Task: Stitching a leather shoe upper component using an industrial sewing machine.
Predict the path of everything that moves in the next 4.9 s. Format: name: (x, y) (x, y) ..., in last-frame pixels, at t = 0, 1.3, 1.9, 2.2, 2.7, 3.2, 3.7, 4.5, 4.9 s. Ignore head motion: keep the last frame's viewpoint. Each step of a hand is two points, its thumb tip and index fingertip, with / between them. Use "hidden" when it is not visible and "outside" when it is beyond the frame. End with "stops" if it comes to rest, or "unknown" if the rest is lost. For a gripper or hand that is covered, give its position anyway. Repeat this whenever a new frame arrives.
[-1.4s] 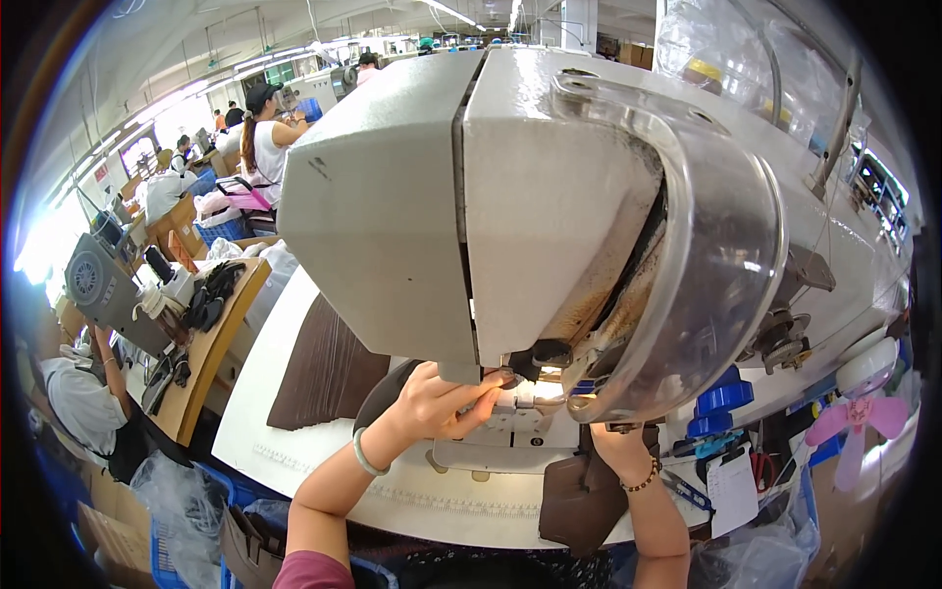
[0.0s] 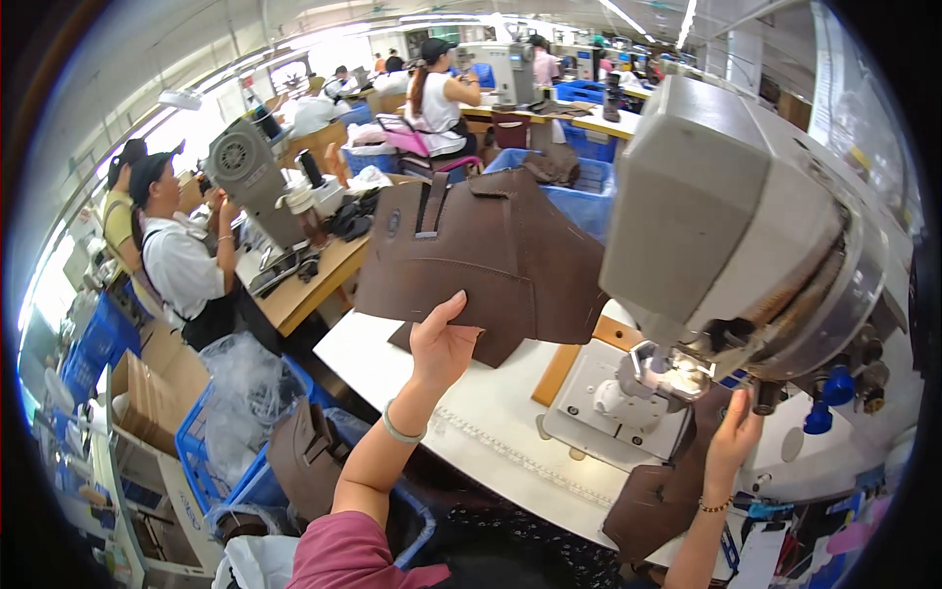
stitched brown leather shoe upper: (478, 258) (318, 483) (313, 454) stops
curved brown leather strip: hidden hidden hidden hidden (527, 256) (543, 271) (555, 386) (602, 435) (607, 429)
brown leather upper with round dial: (692, 449) (692, 449) (692, 449) (692, 449) (692, 449) (692, 449) (692, 449) (710, 461) (732, 454)
left hand: (452, 295)/(468, 272) (304, 500)/(312, 497) (300, 459)/(273, 458) (466, 326)/(463, 312) (540, 293)/(540, 267) (546, 293)/(530, 257) (534, 341)/(574, 320) (582, 430)/(619, 427) (580, 395)/(625, 379)
right hand: (737, 401)/(747, 384) (749, 391)/(749, 373) (748, 395)/(749, 381) (733, 394)/(748, 388) (723, 405)/(749, 395) (721, 408)/(753, 392) (725, 416)/(768, 396) (721, 414)/(759, 391) (748, 406)/(760, 404)

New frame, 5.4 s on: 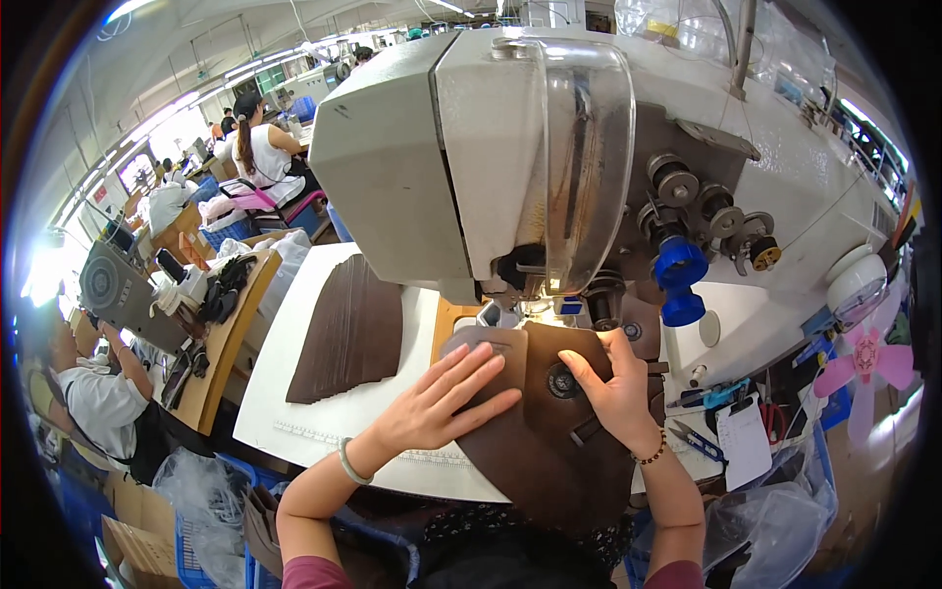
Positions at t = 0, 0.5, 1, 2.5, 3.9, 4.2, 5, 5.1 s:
brown leather upper with round dial: (571, 421) (562, 418) (562, 417) (565, 401) (582, 401) (584, 400) (575, 404) (575, 407)
left hand: (475, 408)/(511, 392) (479, 414)/(514, 380) (484, 415)/(520, 367) (487, 417)/(526, 360) (483, 382)/(490, 354) (485, 384)/(489, 358) (501, 398)/(516, 390) (503, 399)/(516, 390)
right hand: (567, 359)/(585, 346) (561, 353)/(581, 346) (562, 360)/(573, 344) (573, 360)/(572, 353) (556, 373)/(547, 346) (557, 371)/(550, 325) (559, 374)/(553, 337) (561, 372)/(557, 331)

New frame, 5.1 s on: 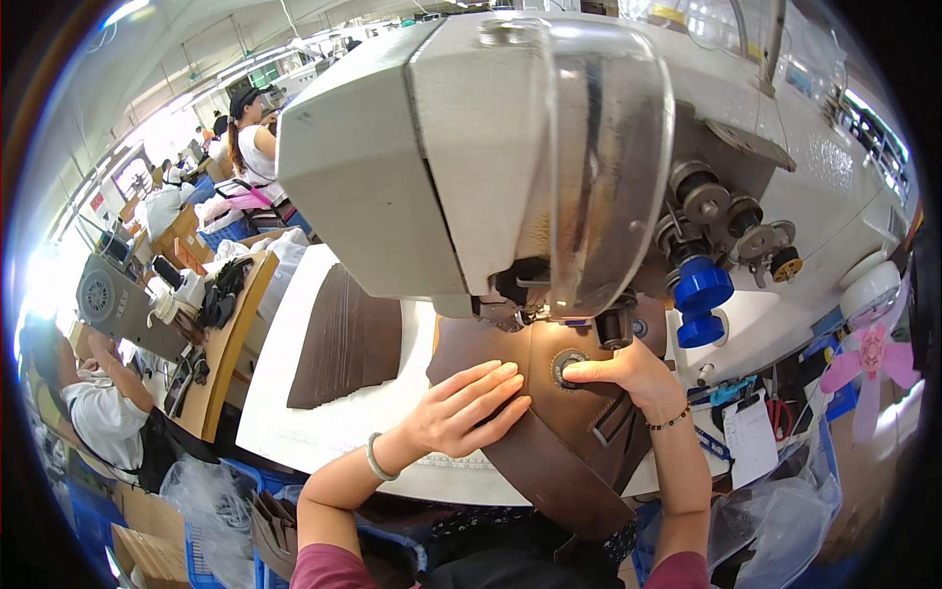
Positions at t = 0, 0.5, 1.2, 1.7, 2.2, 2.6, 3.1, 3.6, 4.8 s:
curved brown leather strip: (508, 439) (514, 434) (521, 418) (518, 406) (513, 412) (515, 409) (520, 412) (529, 407) (531, 393)
brown leather upper with round dial: (581, 417) (585, 417) (592, 398) (589, 384) (586, 385) (584, 387) (587, 384) (597, 382) (595, 374)
left hand: (507, 404)/(520, 395) (514, 409)/(521, 397) (510, 399)/(523, 379) (506, 385)/(524, 360) (509, 390)/(505, 370) (497, 397)/(494, 380) (508, 387)/(524, 368) (520, 392)/(534, 377) (518, 395)/(536, 360)
right hand: (566, 374)/(560, 331) (591, 364)/(597, 358) (598, 348)/(598, 327) (607, 334)/(606, 311) (601, 345)/(599, 328) (592, 353)/(583, 324) (597, 345)/(588, 323) (622, 344)/(605, 323) (621, 329)/(618, 300)

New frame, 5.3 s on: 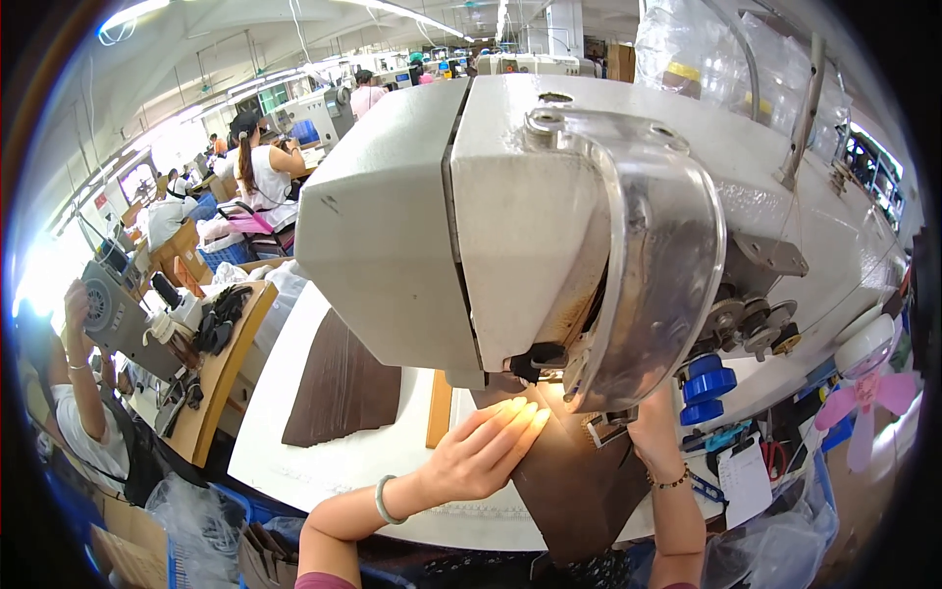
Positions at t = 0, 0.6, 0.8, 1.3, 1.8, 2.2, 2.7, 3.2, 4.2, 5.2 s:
curved brown leather strip: (530, 451) (524, 456) (517, 458) (497, 454) (499, 457) (504, 447) (507, 437) (501, 424) (501, 424) (508, 409)
brown leather upper with round dial: (589, 431) (584, 443) (574, 446) (565, 451) (563, 449) (569, 445) (570, 445) (571, 431) stops
left hand: (511, 450)/(534, 416) (509, 447)/(529, 413) (503, 447)/(522, 417) (498, 460)/(526, 429) (502, 460)/(523, 434) (505, 450)/(525, 433) (507, 448)/(527, 430) (502, 438)/(526, 416) (487, 452)/(513, 423) (491, 455)/(515, 425)
right hand: (603, 403)/(609, 373) (598, 412)/(598, 391) (595, 419)/(596, 391) (566, 438)/(558, 405) (566, 440)/(560, 402) (581, 421)/(576, 399) (592, 419)/(599, 393) (600, 399)/(612, 374) (599, 403)/(605, 377) (599, 411)/(601, 399)

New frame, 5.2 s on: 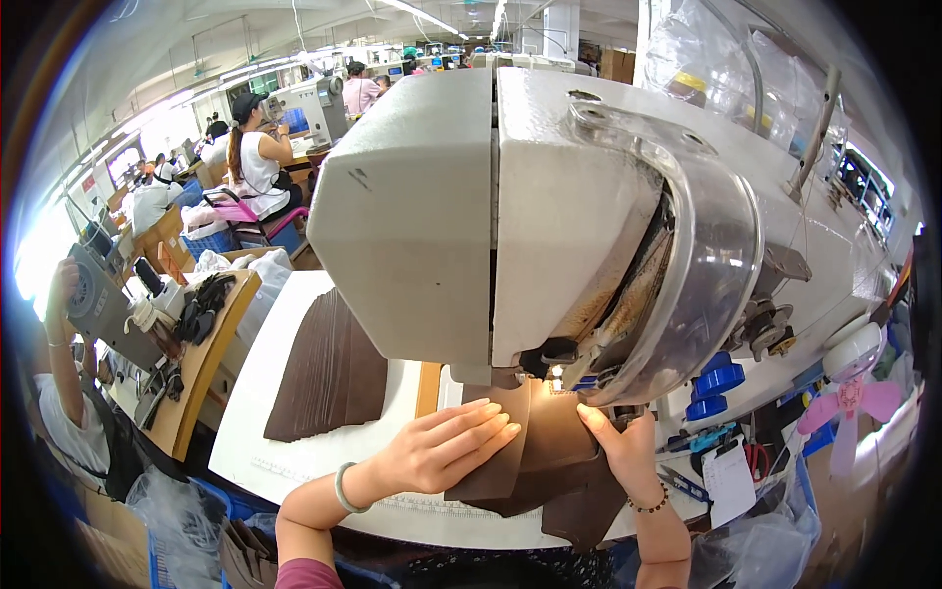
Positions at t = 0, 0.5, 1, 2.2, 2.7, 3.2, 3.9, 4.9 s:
curved brown leather strip: (497, 408) (498, 403) (491, 401) (491, 408) (491, 397) (500, 395) (495, 391) (495, 382)
brown leather upper with round dial: (556, 427) (554, 423) (544, 428) (546, 442) (546, 430) (538, 440) (535, 431) (540, 424)
left hand: (480, 454)/(505, 424) (481, 440)/(505, 416) (479, 433)/(500, 406) (483, 448)/(515, 428) (485, 445)/(511, 429) (483, 445)/(513, 431) (487, 427)/(517, 402) (475, 424)/(512, 404)
right hand: (586, 411)/(587, 399) (577, 403)/(598, 374) (589, 393)/(596, 362) (566, 444)/(561, 423) (606, 446)/(613, 440) (552, 444)/(541, 445) (560, 432)/(554, 413) (601, 380)/(601, 395)

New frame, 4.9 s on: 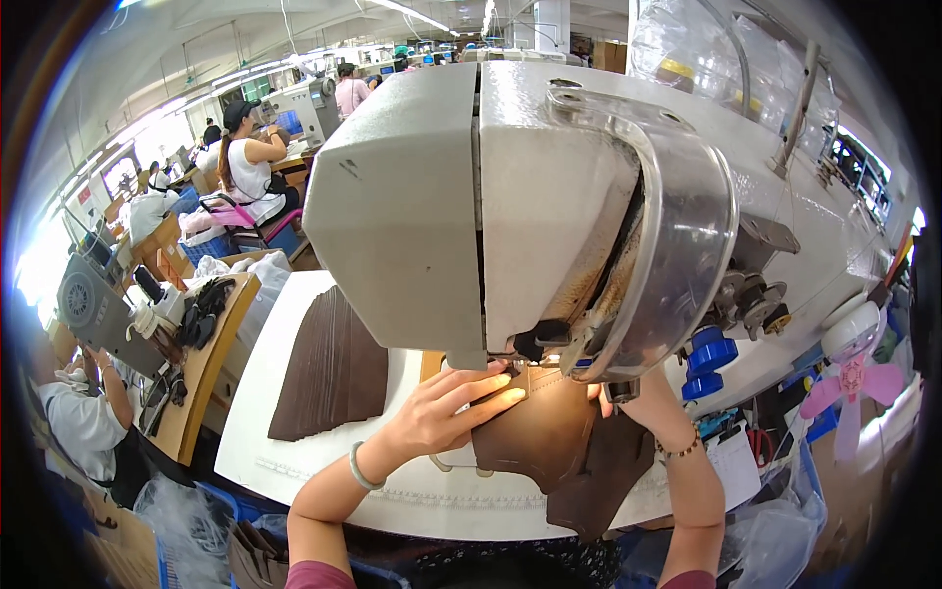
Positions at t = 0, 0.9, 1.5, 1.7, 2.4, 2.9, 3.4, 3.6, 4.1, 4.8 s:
curved brown leather strip: (496, 371) (492, 370) (491, 372) (494, 369) (495, 373) (488, 371) (486, 369) (489, 369) (483, 367) (413, 380)
brown leather upper with round dial: (542, 411) (532, 410) (531, 409) (532, 406) (533, 407) (529, 399) (526, 401) (524, 401) (528, 400) (534, 399)
left hand: (478, 413)/(513, 392) (479, 413)/(511, 392) (478, 409)/(509, 391) (479, 407)/(508, 388) (475, 399)/(505, 382) (475, 395)/(497, 372) (468, 392)/(497, 369) (468, 391)/(495, 367) (469, 399)/(500, 377) (475, 417)/(522, 385)
right hand: (600, 366)/(601, 381) (576, 421)/(549, 393) (560, 418)/(547, 402) (567, 414)/(550, 391) (563, 408)/(550, 375) (563, 412)/(553, 378) (558, 411)/(550, 374) (558, 410)/(549, 375) (561, 401)/(565, 372) (880, 379)/(885, 368)

